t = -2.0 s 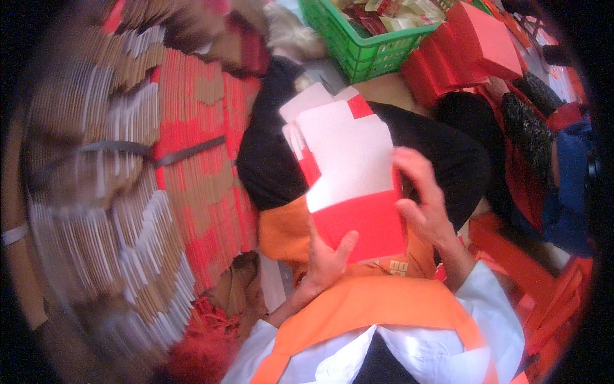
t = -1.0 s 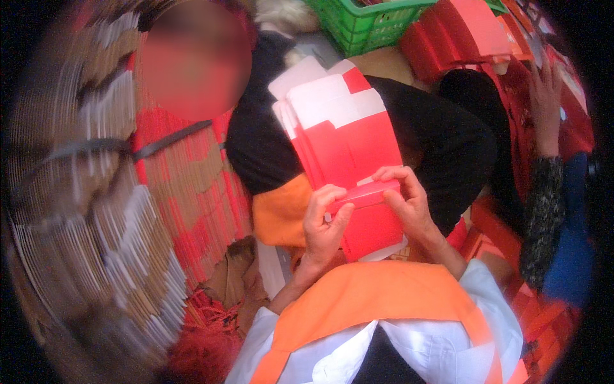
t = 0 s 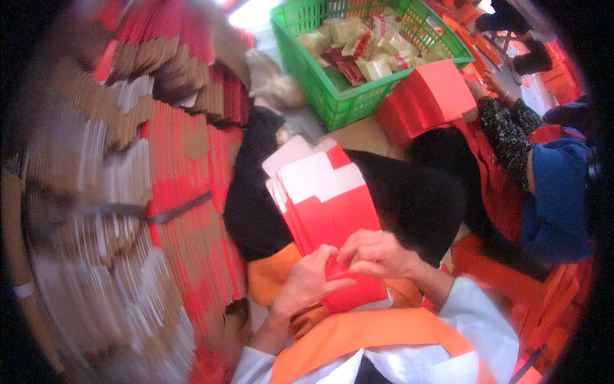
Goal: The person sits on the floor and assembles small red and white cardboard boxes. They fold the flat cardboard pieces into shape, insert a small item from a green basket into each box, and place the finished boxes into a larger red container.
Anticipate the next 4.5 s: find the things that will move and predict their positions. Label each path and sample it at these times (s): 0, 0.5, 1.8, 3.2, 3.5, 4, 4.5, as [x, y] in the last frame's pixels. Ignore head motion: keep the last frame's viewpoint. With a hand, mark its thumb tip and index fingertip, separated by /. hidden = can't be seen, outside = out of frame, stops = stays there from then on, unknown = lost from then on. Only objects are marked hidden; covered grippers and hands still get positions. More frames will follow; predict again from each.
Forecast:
red and white cardboard box: [353, 285] [289, 219] [293, 217] [352, 292] [349, 293] [348, 297] [356, 296]
pale yellow snack packet: hidden [386, 74] [336, 171] [347, 279] hidden hidden hidden
left hand: [348, 276]/[333, 252] [254, 227]/[248, 220] [276, 239]/[261, 228] [332, 286]/[325, 274] [334, 284]/[324, 273] [331, 282]/[328, 273] [335, 284]/[334, 284]
right hand: [354, 264]/[359, 264] [368, 63]/[361, 58] [370, 157]/[374, 152] [364, 272]/[372, 269] [365, 277]/[366, 265] [364, 272]/[356, 269] [372, 281]/[361, 275]

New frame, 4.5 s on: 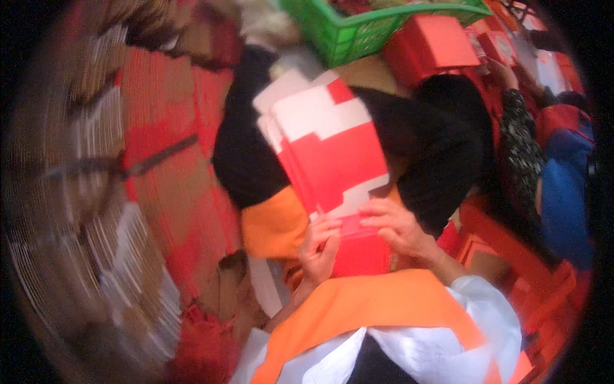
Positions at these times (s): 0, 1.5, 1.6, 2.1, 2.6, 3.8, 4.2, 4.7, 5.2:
red and white cardboard box: [361, 248] [376, 239] [392, 217] [457, 37] stops
red and white cardboard box: [332, 151] [332, 151] [332, 151] [332, 151] [331, 152] [349, 176] [338, 171] [347, 228] [355, 234]
left hand: [337, 234]/[336, 233] [346, 223]/[344, 213] [333, 206]/[331, 190] [321, 173]/[277, 157] [314, 172]/[297, 155] [307, 180]/[313, 172] [327, 193]/[322, 184] [337, 241]/[313, 215] [330, 230]/[320, 223]
right hand: [378, 229]/[366, 223] [389, 229]/[373, 214] [410, 189]/[396, 175] [472, 75]/[474, 62] [332, 165]/[329, 138] [375, 192]/[357, 179] [353, 224]/[342, 219] [371, 212]/[364, 189] [373, 203]/[373, 190]

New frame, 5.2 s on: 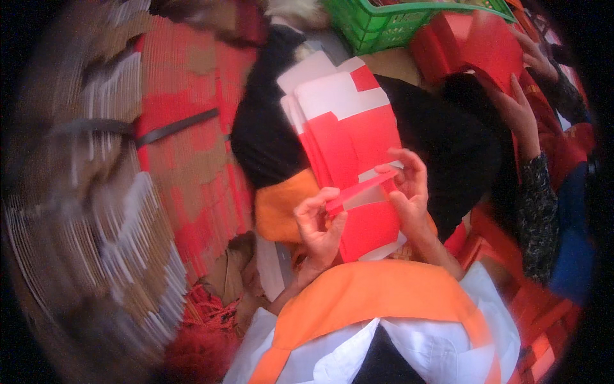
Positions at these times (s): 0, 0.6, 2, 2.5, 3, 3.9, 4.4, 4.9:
red and white cardboard box: [366, 221] [369, 222] [310, 138] [316, 130] [325, 139] [353, 171] [370, 232] [365, 238]
yellow snack packet with red label: hidden hidden outside [436, 1] [384, 102] [353, 136] [366, 211] [365, 224]
left hand: [344, 215]/[334, 206] [348, 205]/[348, 193] [269, 153]/[264, 149] [277, 148]/[266, 140] [294, 159]/[278, 148] [326, 191]/[317, 174] [339, 219]/[340, 194] [345, 223]/[345, 216]
right hand: [387, 193]/[390, 180] [384, 192]/[382, 189] [445, 13]/[442, 8] outside [424, 86]/[424, 80] [384, 169]/[379, 139] [389, 218]/[382, 206] [389, 218]/[390, 217]

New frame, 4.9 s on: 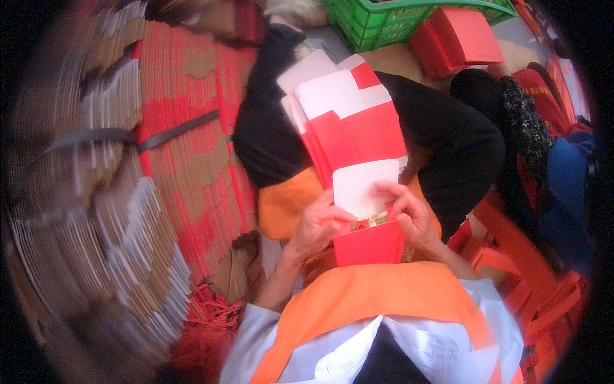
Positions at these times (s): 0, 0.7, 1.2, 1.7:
right hand: [393, 216]/[394, 215] [388, 213]/[388, 201] [388, 210]/[378, 207] [388, 212]/[377, 209]

